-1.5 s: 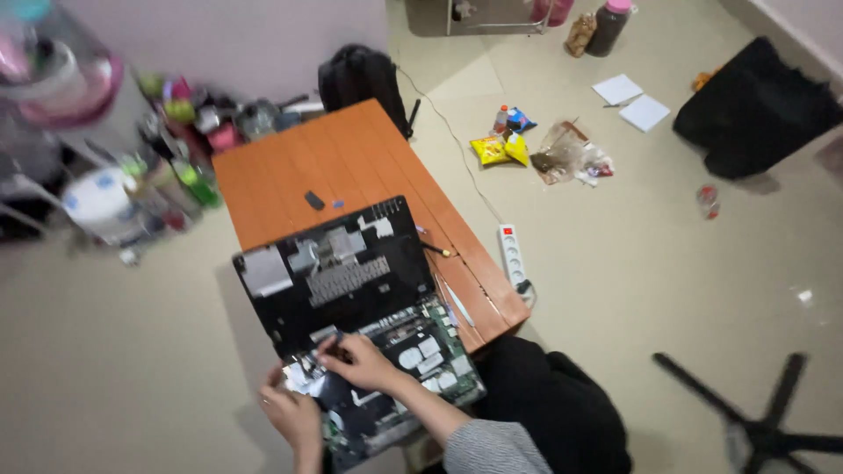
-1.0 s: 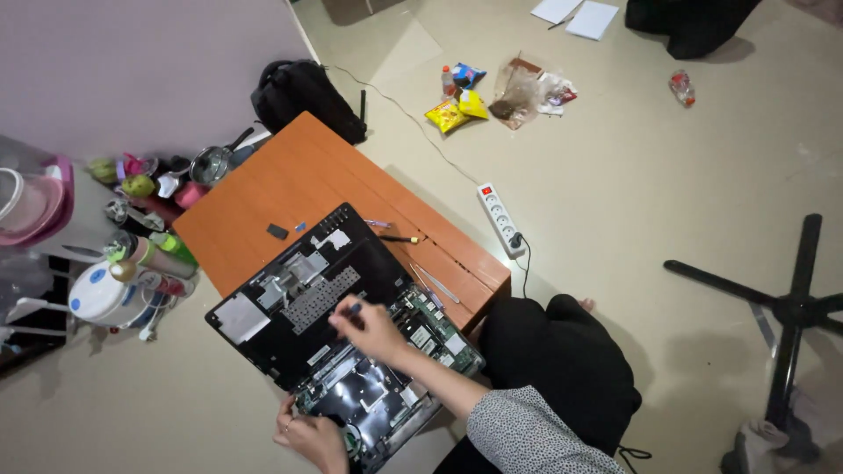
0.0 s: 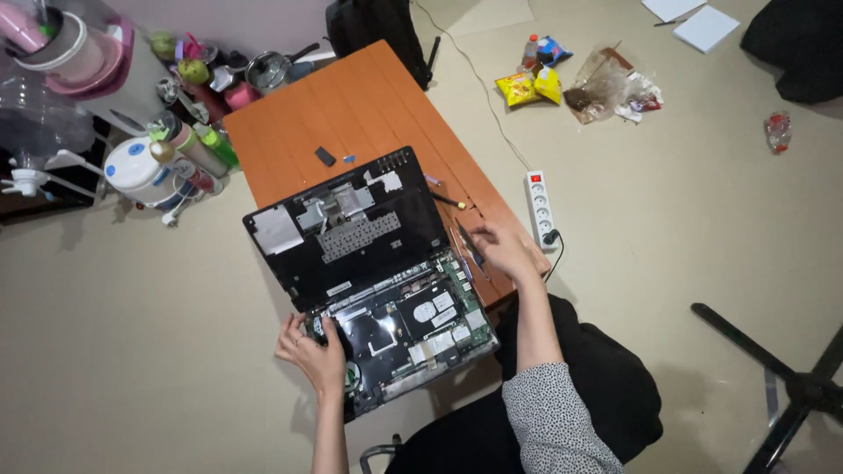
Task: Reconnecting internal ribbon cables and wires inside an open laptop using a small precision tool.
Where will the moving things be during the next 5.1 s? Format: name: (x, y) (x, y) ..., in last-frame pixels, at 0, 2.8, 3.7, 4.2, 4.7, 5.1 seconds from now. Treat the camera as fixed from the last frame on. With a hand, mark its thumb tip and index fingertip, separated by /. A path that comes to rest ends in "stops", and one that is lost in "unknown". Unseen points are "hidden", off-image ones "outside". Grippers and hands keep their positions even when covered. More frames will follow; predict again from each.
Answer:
left hand: (328, 322)/(308, 318) (311, 334)/(294, 327) (307, 332)/(290, 327) (310, 334)/(293, 328) stops

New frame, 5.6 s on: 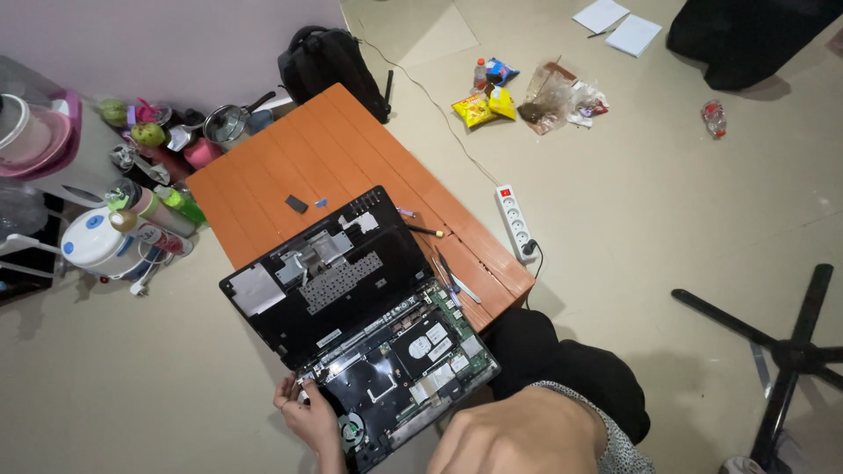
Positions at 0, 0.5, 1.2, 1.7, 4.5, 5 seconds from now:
left hand: (307, 383)/(287, 381) (304, 383)/(285, 381) (304, 380)/(285, 378) (305, 378)/(285, 377) (294, 364)/(274, 361) (315, 380)/(299, 376)
right hand: (508, 458)/(537, 458) (509, 445)/(523, 443) (498, 455)/(501, 452) (515, 452)/(514, 449) outside unknown

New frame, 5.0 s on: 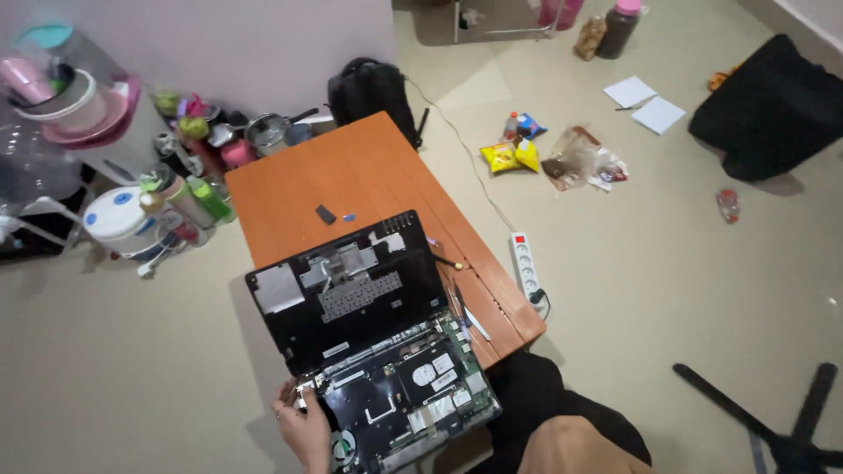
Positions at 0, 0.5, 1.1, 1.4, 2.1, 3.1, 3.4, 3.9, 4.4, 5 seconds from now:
left hand: (306, 392)/(289, 387) (295, 387)/(277, 383) (299, 389)/(278, 386) (298, 376)/(276, 373) (299, 373)/(271, 372) (295, 374)/(270, 372) (295, 373)/(269, 371) (296, 376)/(271, 376) (297, 368)/(274, 366) (293, 374)/(270, 372)

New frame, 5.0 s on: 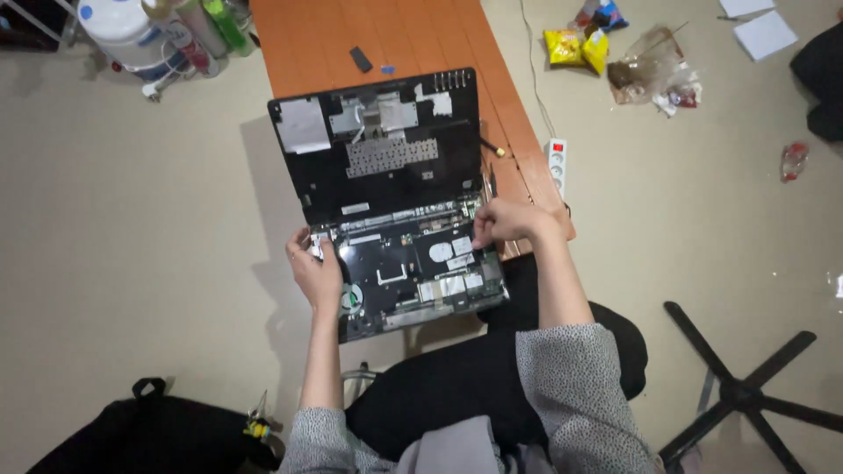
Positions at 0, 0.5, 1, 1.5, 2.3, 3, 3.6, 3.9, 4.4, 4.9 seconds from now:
right hand: (481, 247)/(480, 241) (475, 266)/(479, 256) (478, 262)/(482, 253) (465, 224)/(464, 217) (473, 237)/(464, 231) (475, 232)/(460, 233) (473, 230)/(459, 232) (472, 230)/(462, 235) (399, 268)/(387, 264) (358, 318)/(362, 312)

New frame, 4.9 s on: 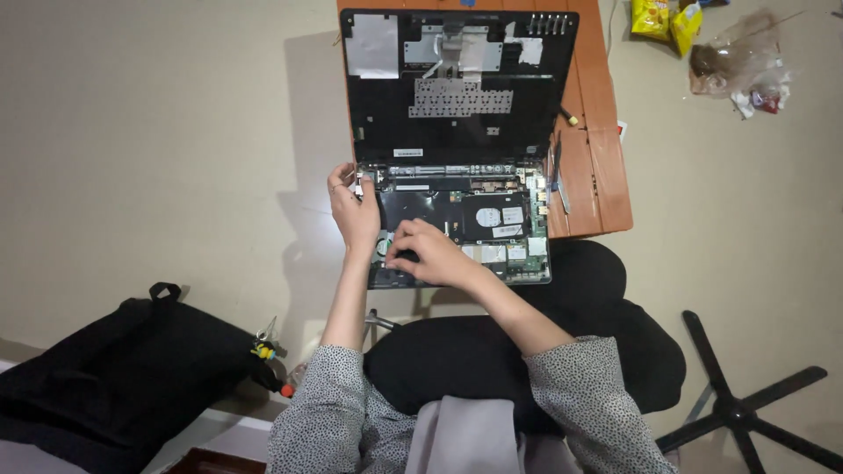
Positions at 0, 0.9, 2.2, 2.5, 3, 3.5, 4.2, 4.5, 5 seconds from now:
right hand: (391, 268)/(395, 263) (394, 274)/(399, 274) (386, 270)/(387, 266) (386, 266)/(391, 263) (392, 273)/(398, 270) (397, 270)/(402, 269) (400, 272)/(409, 274) (400, 271)/(402, 267) (396, 271)/(402, 268)

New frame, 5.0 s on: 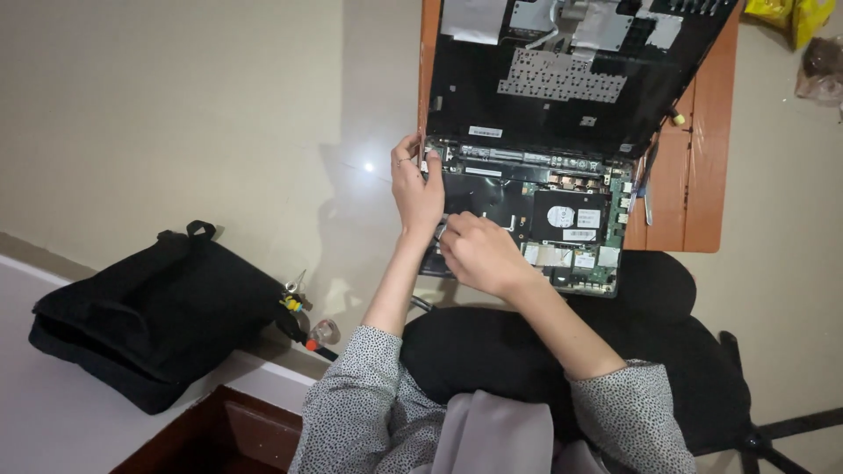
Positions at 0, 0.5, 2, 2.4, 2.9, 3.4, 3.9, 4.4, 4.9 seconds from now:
small purple-handled screwdriver: (641, 180) (641, 180) (635, 180) (696, 169) (508, 254) (484, 249) (479, 249) (472, 248) (470, 247)
left hand: (434, 153)/(416, 136) (432, 152)/(416, 136) (426, 149)/(406, 132) (419, 149)/(399, 133) (424, 153)/(404, 138) stops
right hand: (447, 251)/(453, 248) (461, 240)/(461, 242) (627, 206)/(634, 202) (689, 202)/(701, 206) (551, 245)/(534, 241) (524, 259)/(508, 245) (488, 258)/(479, 249) (492, 252)/(481, 249) (491, 251)/(480, 252)

